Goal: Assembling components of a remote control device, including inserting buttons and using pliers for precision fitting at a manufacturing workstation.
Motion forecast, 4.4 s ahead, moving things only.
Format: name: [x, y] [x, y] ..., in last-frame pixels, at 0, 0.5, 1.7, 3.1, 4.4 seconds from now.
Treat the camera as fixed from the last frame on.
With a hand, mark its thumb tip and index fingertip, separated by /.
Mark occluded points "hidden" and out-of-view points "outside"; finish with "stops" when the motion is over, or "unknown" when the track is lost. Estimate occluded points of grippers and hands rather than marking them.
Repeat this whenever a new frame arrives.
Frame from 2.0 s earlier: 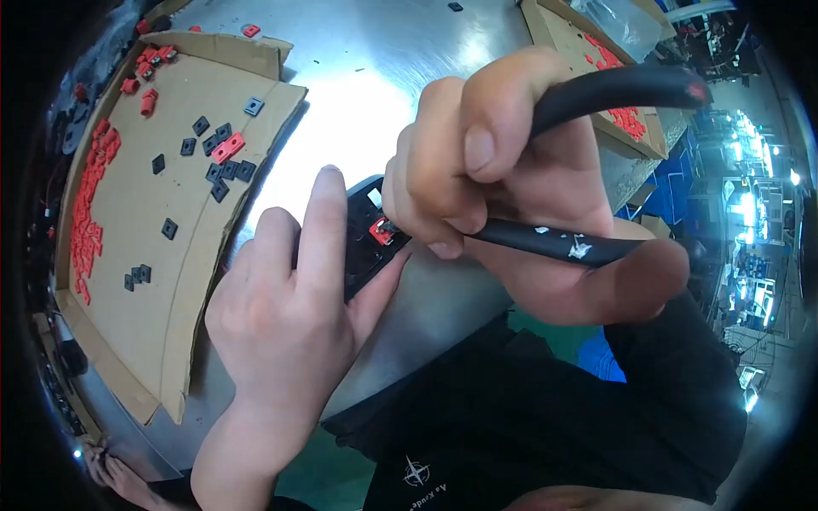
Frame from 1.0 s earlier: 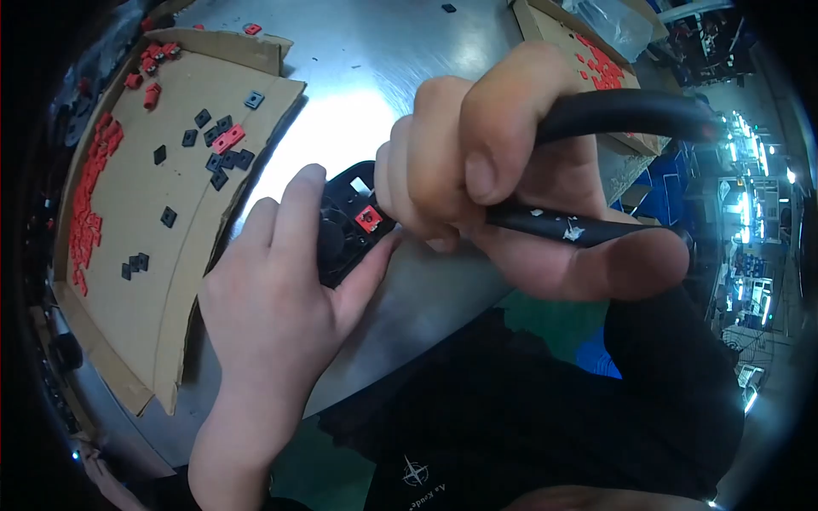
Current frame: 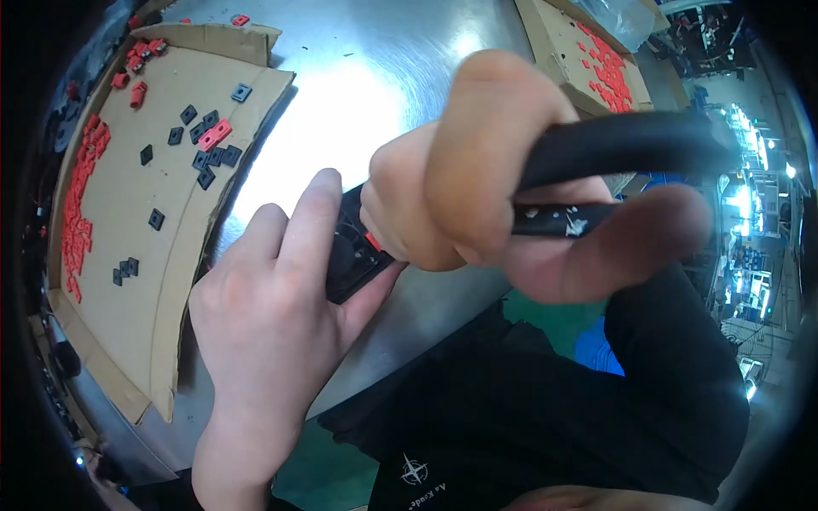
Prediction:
black-handled cutting pliers: [543, 204] [601, 200] [562, 259] [600, 184] [545, 206]
black oval plastic housing with fan and red switch: [348, 252] [360, 252] [344, 243] [325, 240] [320, 249]
left hand: [370, 262]/[318, 223] [386, 264]/[333, 204] [365, 261]/[308, 191] [355, 256]/[293, 180] [349, 269]/[305, 193]
right hand: [757, 222]/[443, 218] [716, 297]/[514, 166] [663, 352]/[490, 294] [698, 208]/[519, 116] [676, 281]/[417, 226]

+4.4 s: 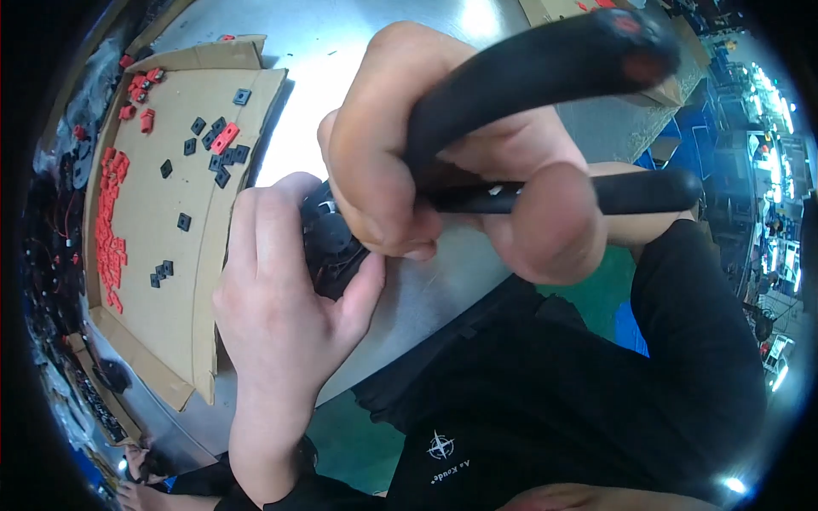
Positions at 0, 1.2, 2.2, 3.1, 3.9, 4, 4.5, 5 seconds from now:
black-handled cutting pliers: [454, 185] [456, 141] [511, 139] [478, 137] [515, 112] [505, 106] [463, 56] [405, 2]
black oval plastic housing with fan and red switch: [330, 236] [350, 241] [352, 214] [330, 203] [352, 213] [357, 214] [353, 177] [328, 195]
left hand: [360, 252]/[311, 188] [375, 250]/[354, 160] [376, 237]/[337, 166] [383, 212]/[314, 158] [384, 239]/[321, 143] [388, 238]/[334, 136] [369, 186]/[323, 95] [353, 227]/[310, 149]
right hand: [621, 259]/[361, 216] outside/[441, 154] [646, 83]/[406, 170] [530, 174]/[408, 154] [616, 8]/[418, 135] outside/[411, 110] outside/[396, 53] outside

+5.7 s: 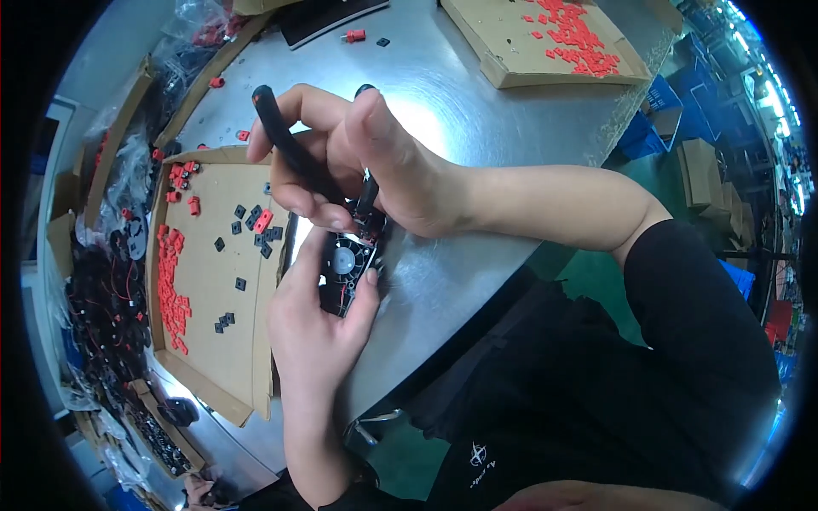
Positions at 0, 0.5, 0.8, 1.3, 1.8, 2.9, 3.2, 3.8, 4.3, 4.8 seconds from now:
black-handled cutting pliers: [339, 189] [293, 185] [321, 185] [279, 192] [268, 203] [319, 120] [443, 119] [363, 235] [335, 255] [327, 273]
black oval plastic housing with fan and red switch: [344, 261] [334, 285] [349, 283] [312, 260] hidden [304, 236] [392, 246] [380, 253] [380, 256] [377, 261]
left hand: [368, 276]/[329, 224] [369, 287]/[321, 229] [397, 282]/[346, 229] [332, 288]/[268, 223] [336, 270]/[263, 190] [331, 269]/[273, 225] [413, 280]/[360, 234] [408, 271]/[340, 269] [396, 275]/[344, 228] [397, 282]/[348, 237]
right hand: [413, 71]/[259, 157] [309, 157]/[244, 189] [328, 183]/[283, 229] [272, 238]/[253, 169] [262, 270]/[229, 186] [280, 148]/[273, 85] [358, 6]/outside [358, 130]/[363, 84] [279, 254]/[277, 162] [358, 338]/[311, 215]

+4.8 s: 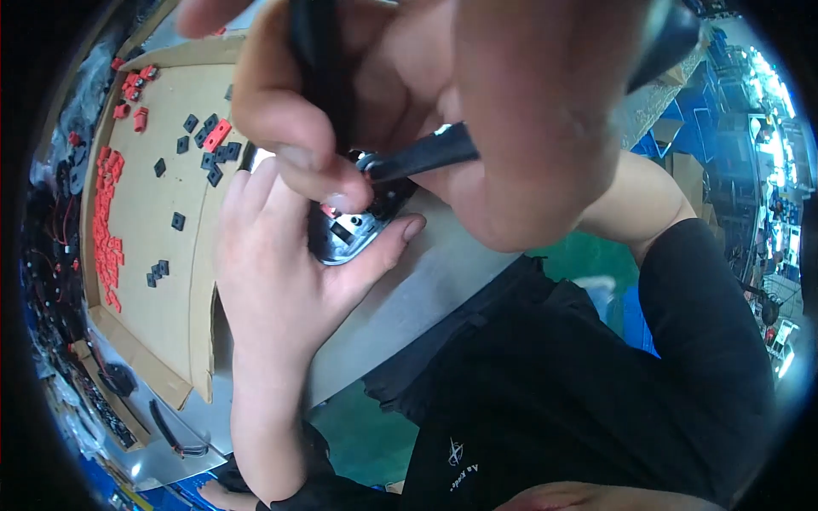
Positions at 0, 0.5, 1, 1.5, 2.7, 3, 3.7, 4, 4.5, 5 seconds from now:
black-handled cutting pliers: [383, 160] [442, 122] [449, 54] [414, 9] [314, 96] [322, 96] [457, 76] [440, 114] [416, 176] outside
black oval plastic housing with fan and red switch: [368, 202] [333, 235] [378, 199] [380, 162] [305, 249] [291, 214] [331, 228] [330, 229] [333, 251] [338, 194]
left hand: [393, 233]/[333, 165] [386, 242]/[322, 180] [416, 217]/[334, 232] [405, 217]/[317, 228] [227, 158]/[277, 125] [350, 220]/[257, 111] [372, 227]/[319, 155] [366, 228]/[319, 188] [377, 233]/[327, 189] [344, 250]/[272, 133]
right hand: [475, 393]/[350, 18] [498, 448]/[323, 109] [216, 204]/[251, 76] outside [300, 163]/[281, 95] [310, 138]/[274, 66] [794, 218]/outside [690, 279]/outside [570, 381]/[241, 42] [306, 95]/outside

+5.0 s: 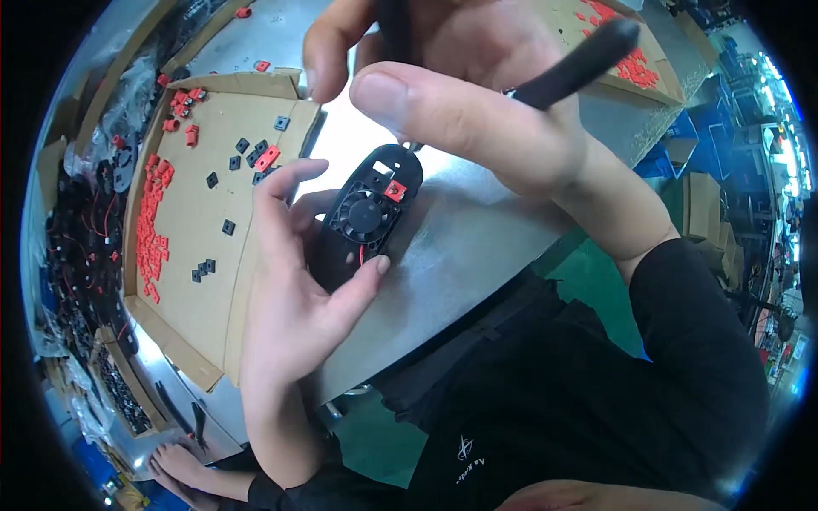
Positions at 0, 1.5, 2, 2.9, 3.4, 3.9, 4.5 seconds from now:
black-handled cutting pliers: [447, 77] [449, 73] [449, 214] [436, 292] [395, 232] [341, 263] [401, 216]
black oval plastic housing with fan and red switch: [366, 216] [321, 171] [408, 254] [411, 243] [413, 237] [404, 235] [410, 224]
left hand: [369, 261]/[314, 166] [364, 235]/[293, 180] [434, 266]/[417, 238] [430, 263]/[410, 240] [446, 249]/[380, 238] [441, 233]/[402, 221] [437, 235]/[379, 233]
right hand: [349, 155]/[302, 39] [420, 8]/outside [513, 332]/[358, 125] [416, 304]/[260, 248] [384, 252]/[311, 100] [370, 317]/[253, 232] [326, 288]/[279, 224]

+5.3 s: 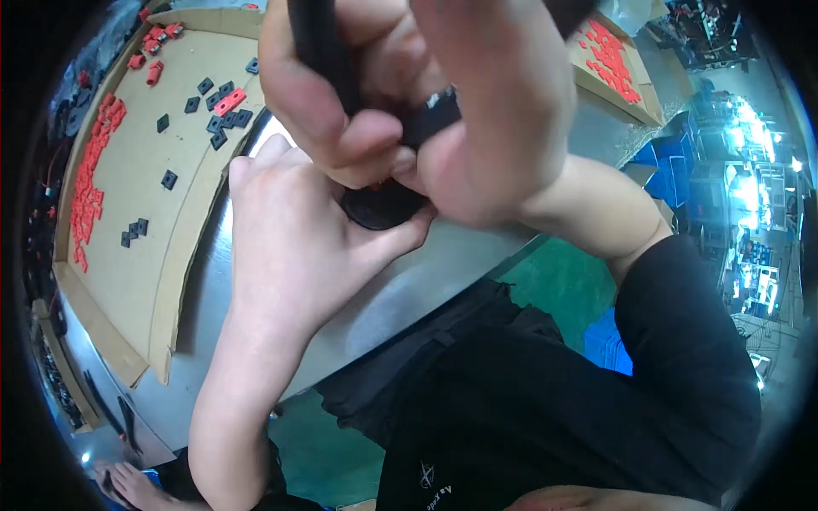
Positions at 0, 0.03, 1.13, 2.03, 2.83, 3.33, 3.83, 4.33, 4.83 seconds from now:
black-handled cutting pliers: [409, 118] [421, 119] [433, 187] [530, 135] [439, 93] [486, 152] outside [456, 4] [438, 10]
black oval plastic housing with fan and red switch: [381, 202] [385, 203] [467, 198] [397, 192] [389, 193] [378, 175] [249, 103] hidden hidden
left hand: [404, 222]/[386, 167] [407, 222]/[383, 159] [412, 228]/[402, 161] [416, 209]/[344, 203] [414, 200]/[392, 164] [410, 195]/[344, 179] [221, 194]/[168, 180] [147, 204]/[145, 234] unknown
right hand: [555, 9]/[348, 149] outside/[326, 116] [729, 340]/[434, 305] [696, 272]/[500, 83] [502, 143]/[366, 131] [594, 189]/[407, 112] outside outside outside

